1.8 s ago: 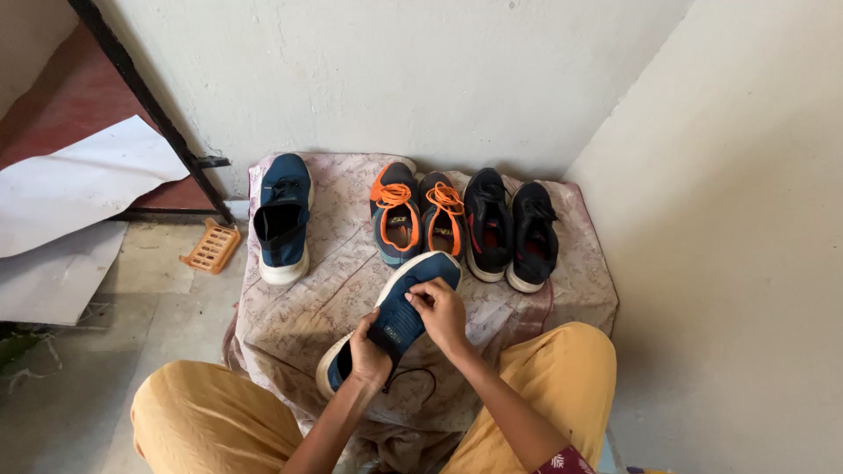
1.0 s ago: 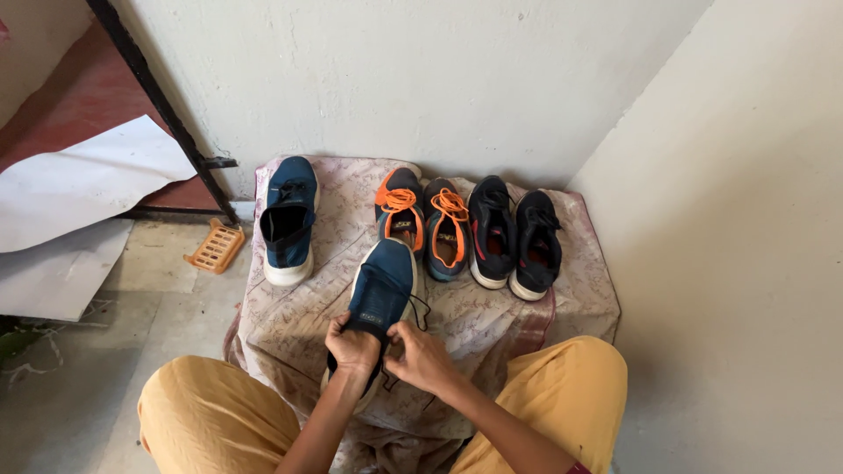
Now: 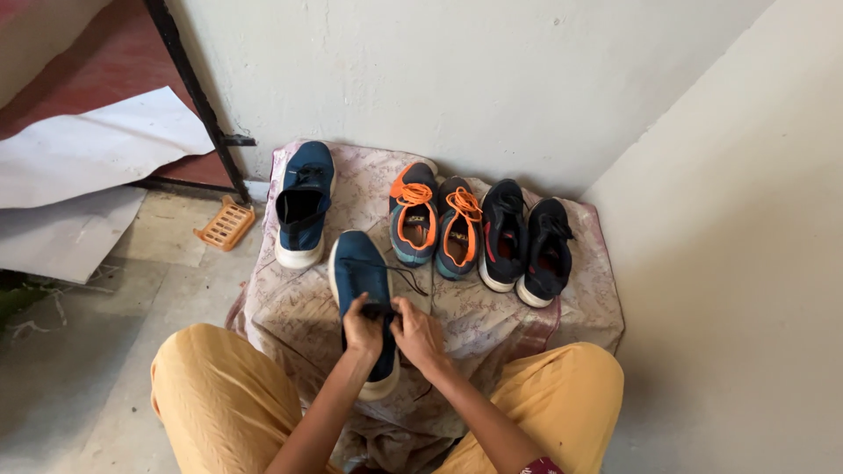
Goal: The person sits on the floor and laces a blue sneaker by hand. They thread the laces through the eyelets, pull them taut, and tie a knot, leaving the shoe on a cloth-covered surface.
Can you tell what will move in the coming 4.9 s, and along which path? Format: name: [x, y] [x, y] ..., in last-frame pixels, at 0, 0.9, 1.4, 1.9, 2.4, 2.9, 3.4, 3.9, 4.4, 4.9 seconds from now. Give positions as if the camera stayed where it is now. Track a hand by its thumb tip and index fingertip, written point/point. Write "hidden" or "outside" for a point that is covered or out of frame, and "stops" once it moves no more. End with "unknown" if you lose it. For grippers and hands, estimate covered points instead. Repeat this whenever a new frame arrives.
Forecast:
blue sneaker with white sole: [365, 305] [360, 316] [364, 316] [363, 317] [370, 311] [384, 309] [404, 317] stops
black shoelace: [408, 279] [367, 323] [360, 327] [348, 386] [368, 371] [373, 386] [384, 388] [386, 385] [384, 392] [376, 398]
left hand: [362, 293]/[368, 292] [352, 321]/[334, 312] [366, 334]/[324, 303] [366, 330]/[328, 302] [366, 343]/[333, 301] [378, 354]/[354, 305] [402, 351]/[369, 294] [402, 354]/[374, 293] [400, 346]/[361, 295] [391, 347]/[380, 292]
right hand: [395, 319]/[396, 301] [401, 314]/[399, 308] [397, 336]/[389, 319] [379, 392]/[375, 388] [386, 340]/[374, 335] [398, 312]/[388, 304] [408, 302]/[388, 293] [404, 302]/[384, 294] [402, 300]/[387, 290] [410, 304]/[397, 292]

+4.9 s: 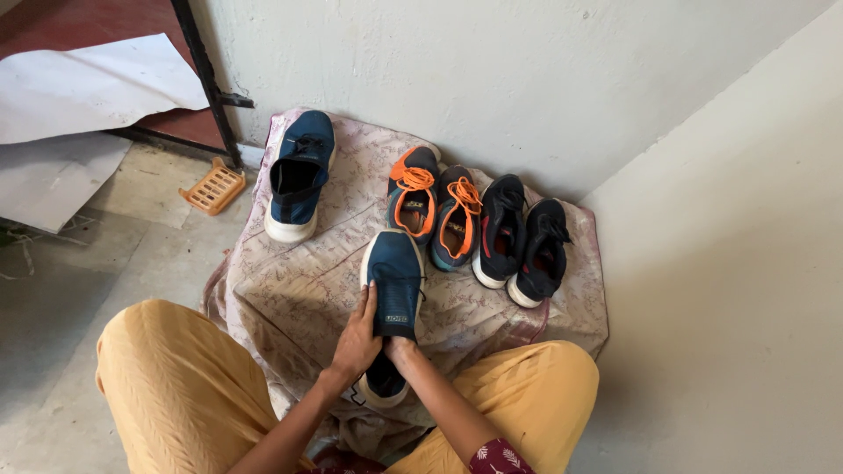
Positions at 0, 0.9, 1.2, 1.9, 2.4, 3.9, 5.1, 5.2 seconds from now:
blue sneaker with white sole: [393, 308] [393, 312] [391, 315] [390, 315] [388, 313] [352, 296] stops
black shoelace: [357, 392] [356, 391] [358, 392] [361, 394] [356, 392] [445, 312] [336, 351] [336, 353]
left hand: [374, 337]/[368, 280] [387, 353]/[371, 283] [379, 282]/[371, 279] [372, 296]/[359, 286] [379, 306]/[355, 281] [337, 308]/[304, 272] [326, 258]/[310, 240] [330, 261]/[314, 242]
right hand: [397, 294]/[385, 281] [400, 295]/[383, 282] [392, 296]/[382, 285] [390, 298]/[380, 293] [390, 297]/[377, 285] [571, 338]/[571, 340] [360, 328]/[361, 312] [361, 329]/[360, 312]

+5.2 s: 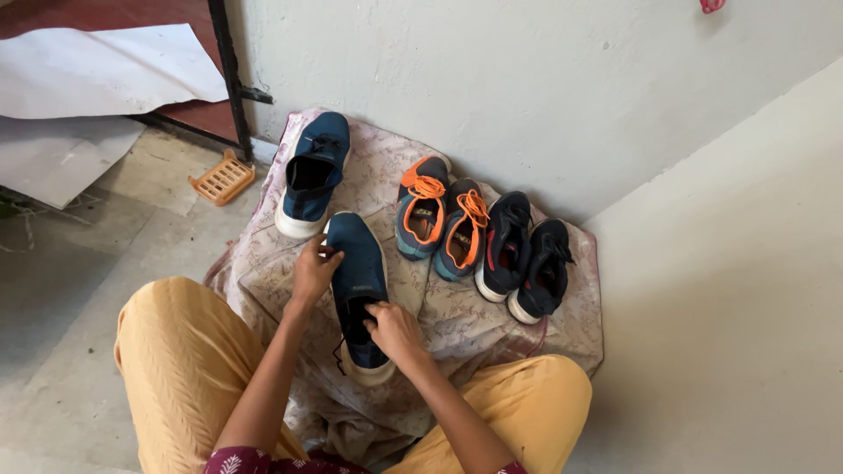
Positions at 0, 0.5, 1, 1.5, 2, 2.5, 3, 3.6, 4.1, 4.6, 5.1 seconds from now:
black shoelace: [340, 346] [341, 343] [370, 312] [381, 314] [385, 326] [411, 323] [427, 307] [436, 288] [438, 292] [447, 293] [463, 288]
left hand: [339, 255]/[323, 235] [336, 241]/[332, 238] [356, 275]/[335, 245] [356, 275]/[344, 244] [357, 275]/[344, 244] [356, 294]/[316, 269] [345, 263]/[336, 250] [357, 269]/[337, 259] [350, 288]/[339, 265] [344, 284]/[339, 271] [343, 277]/[341, 271]
right hand: [367, 323]/[367, 307] [366, 325]/[366, 319] [377, 316]/[372, 319] [398, 330]/[399, 335] [406, 350]/[406, 350] [456, 345]/[464, 343] [475, 313]/[482, 315] [505, 291]/[507, 283] [518, 285]/[523, 276] [561, 284]/[568, 276] [590, 289]/[607, 278]

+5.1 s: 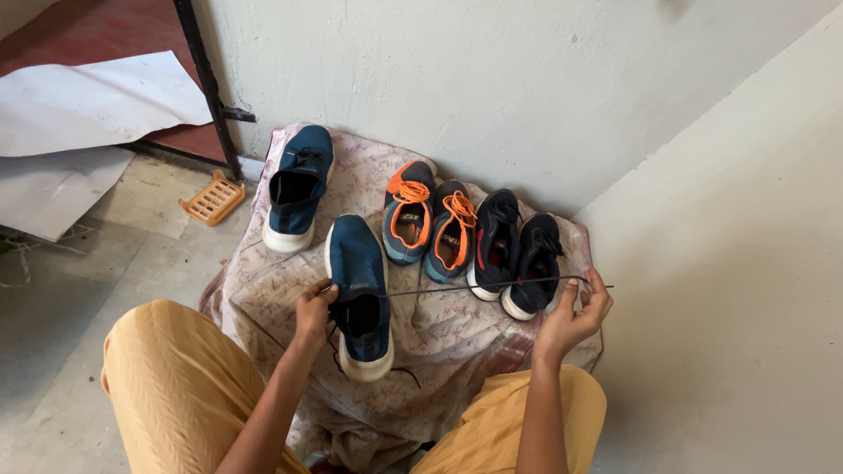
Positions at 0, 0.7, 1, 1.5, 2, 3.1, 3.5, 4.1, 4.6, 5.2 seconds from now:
black shoelace: [448, 290] [420, 307] [400, 305] [362, 294] [394, 299] [397, 297] [390, 302] [372, 382] [372, 382] [402, 351]
left hand: [333, 287]/[331, 281] [333, 307]/[324, 319] [308, 275]/[310, 287] [247, 274]/[261, 252] [342, 307]/[370, 295] [361, 301]/[353, 279] [343, 299]/[342, 271] [340, 312]/[341, 297] [335, 317]/[330, 303] [342, 309]/[338, 274]
right hand: [573, 282]/[589, 271] [531, 279]/[527, 269] [479, 286]/[472, 277] [446, 299]/[443, 291] [425, 315]/[422, 300] [407, 322]/[407, 304] [385, 303]/[396, 285] [378, 320]/[392, 282] [374, 330]/[385, 289] [410, 312]/[410, 299]

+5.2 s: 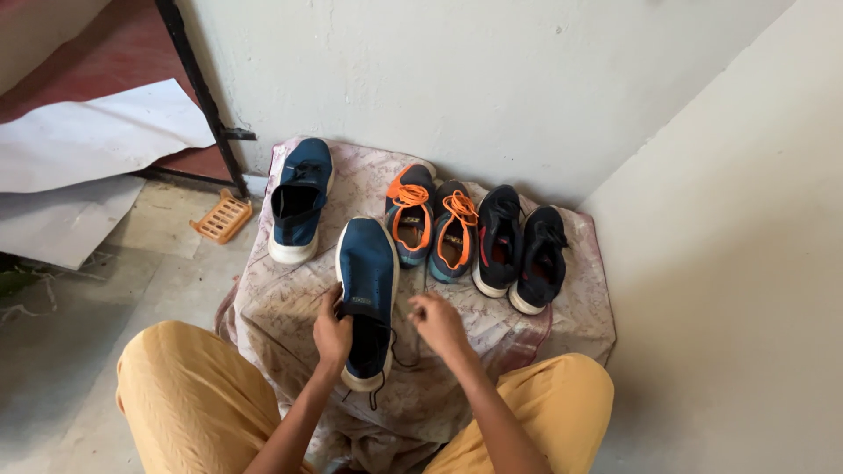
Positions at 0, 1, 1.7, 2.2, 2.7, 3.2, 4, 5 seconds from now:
blue sneaker with white sole: [366, 302] [383, 306] [382, 313] [383, 314] [383, 309] [384, 313] [385, 313] [369, 311]
black shoelace: [406, 355] [430, 330] [416, 342] [419, 343] [423, 339] [422, 341] [420, 318] [473, 271]
left hand: [344, 318]/[338, 283] [350, 334]/[365, 297] [353, 338]/[377, 305] [356, 340]/[373, 297] [352, 341]/[363, 297] [355, 342]/[370, 300] [348, 345]/[369, 301] [335, 326]/[340, 284]
right hand: [411, 316]/[411, 303] [387, 293]/[388, 287] [396, 289]/[392, 293] [395, 296]/[397, 298] [413, 283]/[411, 278] [389, 291]/[392, 285] [433, 262]/[439, 251] [588, 266]/[587, 262]

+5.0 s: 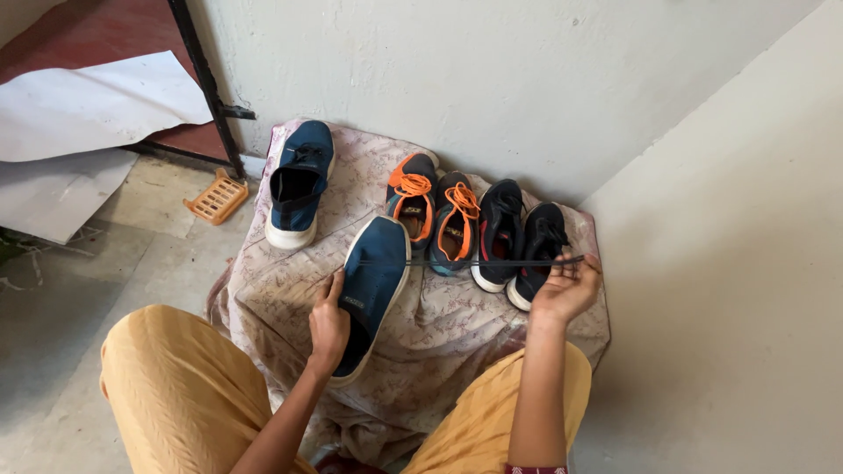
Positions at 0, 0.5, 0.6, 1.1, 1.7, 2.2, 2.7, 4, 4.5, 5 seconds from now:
black shoelace: [474, 263] [422, 305] [424, 316] [432, 320] [417, 295] [416, 303] stops
left hand: [332, 311]/[339, 270] [332, 311]/[338, 271] [334, 311]/[340, 272] [336, 311]/[345, 272] [332, 311]/[336, 272] [339, 313]/[344, 267] [341, 308]/[346, 264] [353, 313]/[346, 275] stops
right hand: [590, 265]/[589, 261] [471, 269]/[470, 261] [433, 272]/[428, 267] [363, 270]/[365, 263] [450, 231]/[447, 232] [406, 273]/[400, 269] [347, 320]/[339, 314] [357, 295]/[345, 286] [358, 284]/[347, 275] [357, 291]/[344, 280]

